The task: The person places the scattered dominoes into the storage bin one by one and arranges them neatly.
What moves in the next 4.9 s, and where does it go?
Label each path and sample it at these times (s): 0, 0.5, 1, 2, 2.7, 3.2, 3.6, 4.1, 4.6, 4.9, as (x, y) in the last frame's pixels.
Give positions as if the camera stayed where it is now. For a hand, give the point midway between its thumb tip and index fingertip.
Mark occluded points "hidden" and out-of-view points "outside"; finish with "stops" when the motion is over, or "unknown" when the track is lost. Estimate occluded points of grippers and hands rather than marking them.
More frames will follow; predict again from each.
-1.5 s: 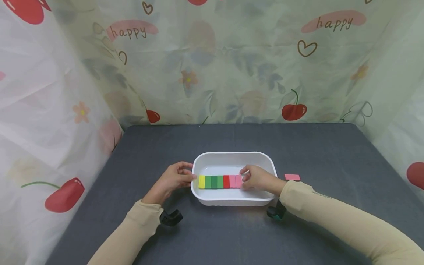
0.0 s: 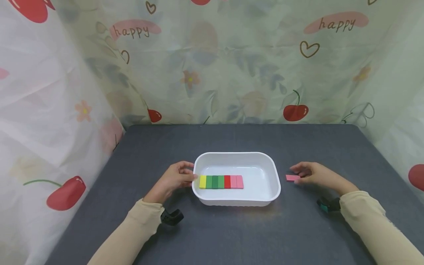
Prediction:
pink domino: (293, 177) (292, 175) (291, 177) (287, 157) (258, 159) (246, 174) (246, 180) stops
right hand: (288, 174) (287, 175) (287, 176) (284, 156) (256, 157) (245, 173) (245, 178) stops

